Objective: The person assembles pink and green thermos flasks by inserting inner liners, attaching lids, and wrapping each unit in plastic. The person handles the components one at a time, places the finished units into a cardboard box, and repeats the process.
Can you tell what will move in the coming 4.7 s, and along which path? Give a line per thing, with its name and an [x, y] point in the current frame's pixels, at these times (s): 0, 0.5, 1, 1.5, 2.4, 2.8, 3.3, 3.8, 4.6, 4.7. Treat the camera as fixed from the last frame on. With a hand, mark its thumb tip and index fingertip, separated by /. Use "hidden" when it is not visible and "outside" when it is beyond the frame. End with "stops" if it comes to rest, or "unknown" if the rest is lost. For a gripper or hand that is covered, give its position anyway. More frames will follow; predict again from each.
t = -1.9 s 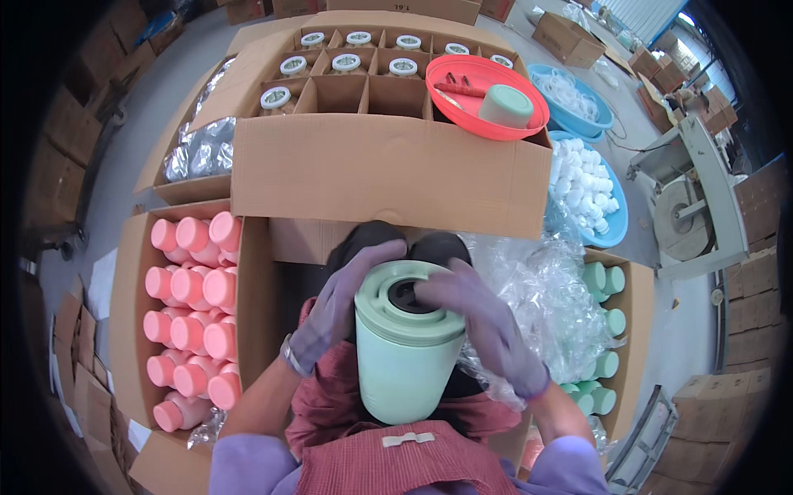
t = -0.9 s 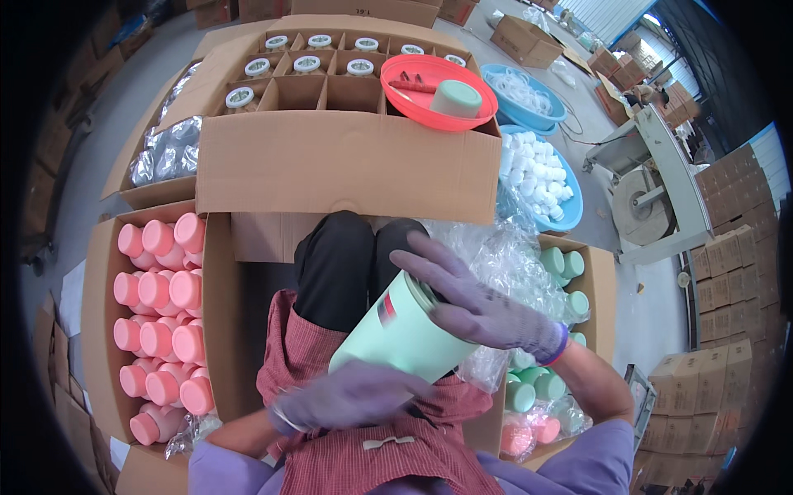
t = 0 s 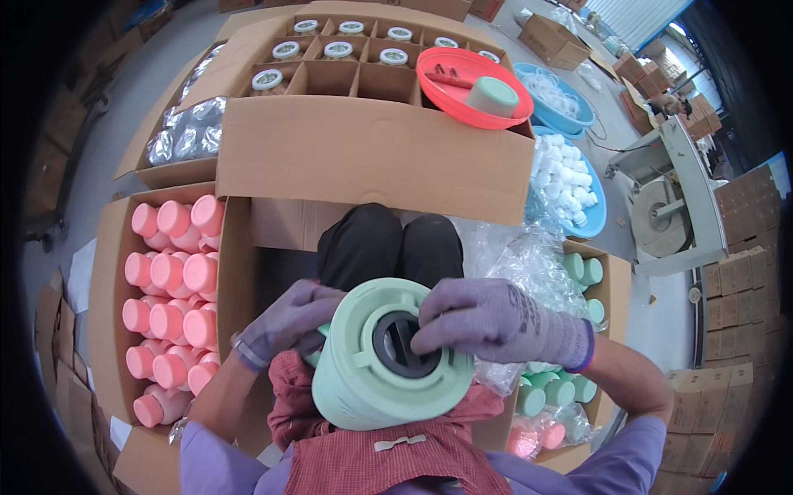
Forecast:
green thermos flask: [387, 359] [395, 369] [280, 324] [291, 289] [324, 241] [333, 239] [329, 189] [352, 155] [336, 214] [339, 229]
green cup lid: [493, 98] [493, 98] [493, 98] [493, 98] [493, 98] [493, 98] [489, 95] [459, 147] [483, 189] [478, 186]
white stopper: hidden hidden hidden hidden [520, 192] [445, 232] [428, 174] hidden hidden hidden
left hand: [346, 301]/[362, 302] [349, 330]/[362, 318] [228, 342]/[226, 343] [244, 317]/[248, 326] [294, 297]/[282, 311] [299, 297]/[297, 312] [292, 257]/[294, 266] [299, 242]/[311, 247] [328, 282]/[328, 286] [328, 279]/[328, 282]
right hand: [449, 344]/[429, 343] [427, 369]/[440, 346] [545, 150]/[542, 146] [542, 205]/[547, 191] [523, 199]/[530, 176] [441, 247]/[463, 234] [466, 112]/[490, 95] [444, 187]/[474, 98] [489, 150]/[447, 159] [477, 152]/[439, 164]

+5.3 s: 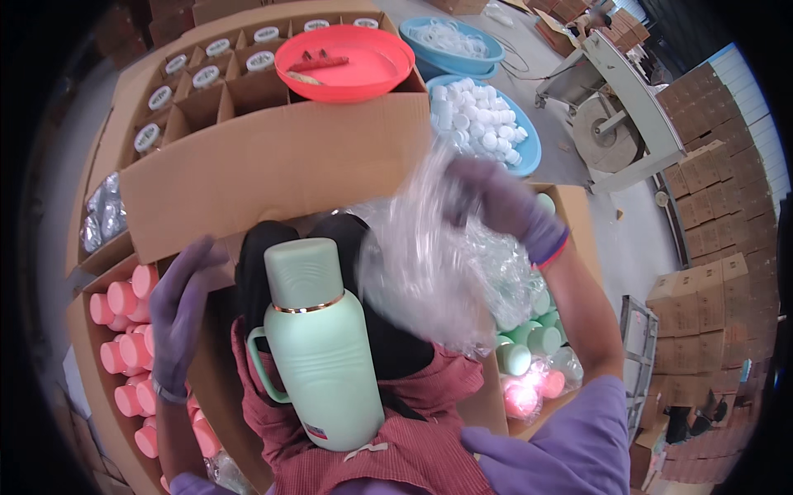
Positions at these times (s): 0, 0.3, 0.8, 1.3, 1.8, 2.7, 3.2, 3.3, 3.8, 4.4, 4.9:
green thermos flask: [325, 365] [325, 365] [325, 365] [325, 365] [323, 369] [203, 478] stops
green cup lid: [304, 272] [304, 272] [304, 272] [304, 272] [297, 275] [198, 476] [198, 480] stops
clear plastic bag: [421, 254] [315, 64] [291, 72] [306, 209] [318, 292] [190, 480] stops
pink thermos body: [186, 470] [186, 470] [186, 470] [186, 470] [186, 470] [186, 470] [191, 469] [192, 471] [114, 428] [249, 175] [329, 274]
pink cup lid: [173, 482] [173, 482] [173, 482] [173, 482] [173, 482] [173, 482] [183, 480] [185, 481] outside [382, 298] [365, 58]
pink base cap with black center: hidden hidden hidden hidden hidden hidden hidden hidden hidden [177, 87] [308, 170]
left hand: [197, 282]/[204, 245] [287, 236]/[251, 142] [244, 122]/[244, 117] [262, 352]/[258, 327] [273, 360]/[269, 329] outside/[192, 487] [197, 440]/[186, 440] [199, 440]/[189, 439] [93, 429]/[80, 404] [248, 242]/[248, 220] [316, 287]/[322, 272]
right hand: [449, 176]/[431, 186] outside [301, 147]/[309, 121] [395, 368]/[388, 359] [423, 410]/[415, 405] [262, 414]/[249, 409] [263, 414]/[250, 405] [262, 415]/[249, 406] [244, 442]/[218, 420] [386, 297]/[406, 268] [344, 141]/[338, 92]

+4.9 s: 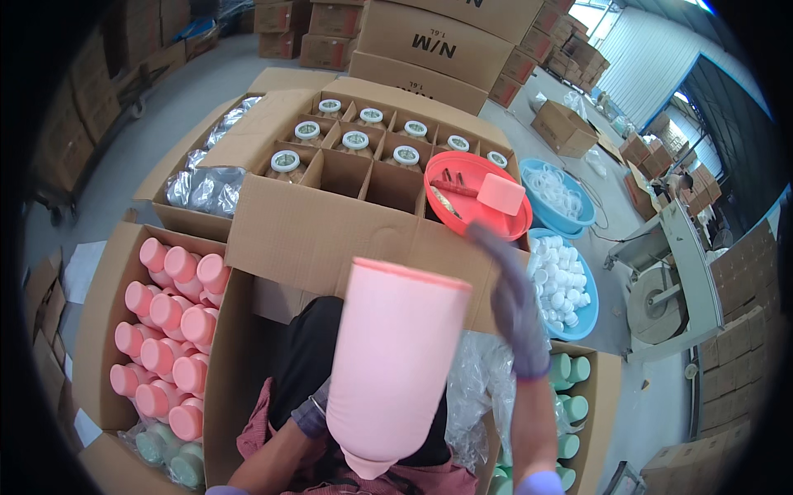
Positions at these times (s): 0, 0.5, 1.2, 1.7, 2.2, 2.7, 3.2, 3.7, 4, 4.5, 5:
pink thermos body: [394, 365] [381, 421] [381, 420] [385, 413] [385, 413] [385, 413] [385, 413] [385, 413] [385, 413] [385, 413] [379, 425]
pink base cap with black center: [413, 272] [396, 371] [396, 364] [409, 366] [409, 366] [360, 277] [255, 266] [254, 197] [311, 268] [303, 291] [389, 365]
silver glass liner: [285, 165] [285, 165] [285, 165] [285, 165] [285, 165] [285, 165] [293, 169] [326, 169] [394, 294] [379, 379] hidden
left hand: [382, 372]/[391, 362] [337, 340]/[360, 328] [320, 349]/[346, 340] [308, 356]/[343, 334] [300, 343]/[325, 317] [333, 266]/[343, 258] [224, 272]/[231, 247] [273, 197]/[312, 172] [375, 312]/[367, 266] [297, 315]/[293, 289] [364, 380]/[386, 359]
right hand: [473, 283]/[481, 240] [436, 385]/[435, 372] [444, 368]/[425, 357] [451, 369]/[452, 332] [460, 364]/[460, 326] [378, 278]/[382, 248] [288, 181]/[291, 155] [328, 246]/[345, 168] [431, 341]/[447, 267] [384, 386]/[390, 364] [434, 348]/[412, 334]

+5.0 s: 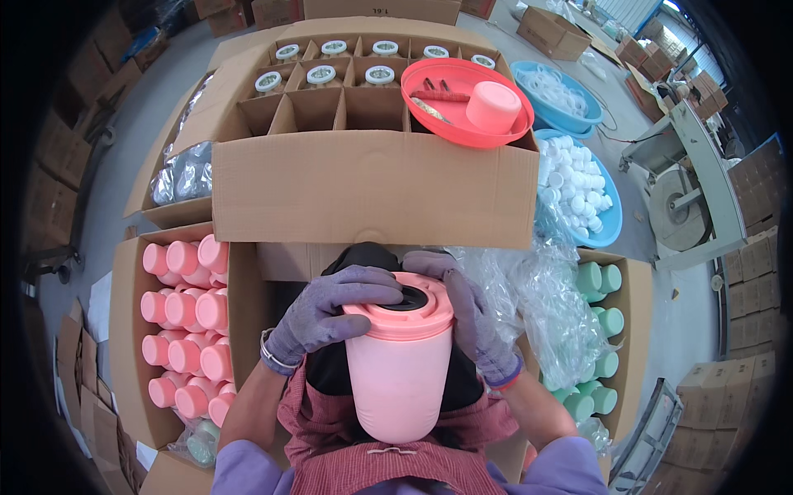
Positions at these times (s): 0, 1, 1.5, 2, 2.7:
pink thermos body: [399, 374] [437, 386] [447, 404] [444, 387] [405, 410]
pink base cap with black center: [400, 303] [476, 325] [472, 354] [490, 337] [423, 380]
left hand: [369, 329]/[391, 298] [449, 448]/[474, 413] [430, 435]/[445, 429] [463, 450]/[491, 426] [404, 439]/[383, 359]
right hand: [443, 276]/[416, 264] [459, 361]/[456, 314] [453, 364]/[431, 331] [454, 360]/[434, 326] [402, 426]/[371, 377]

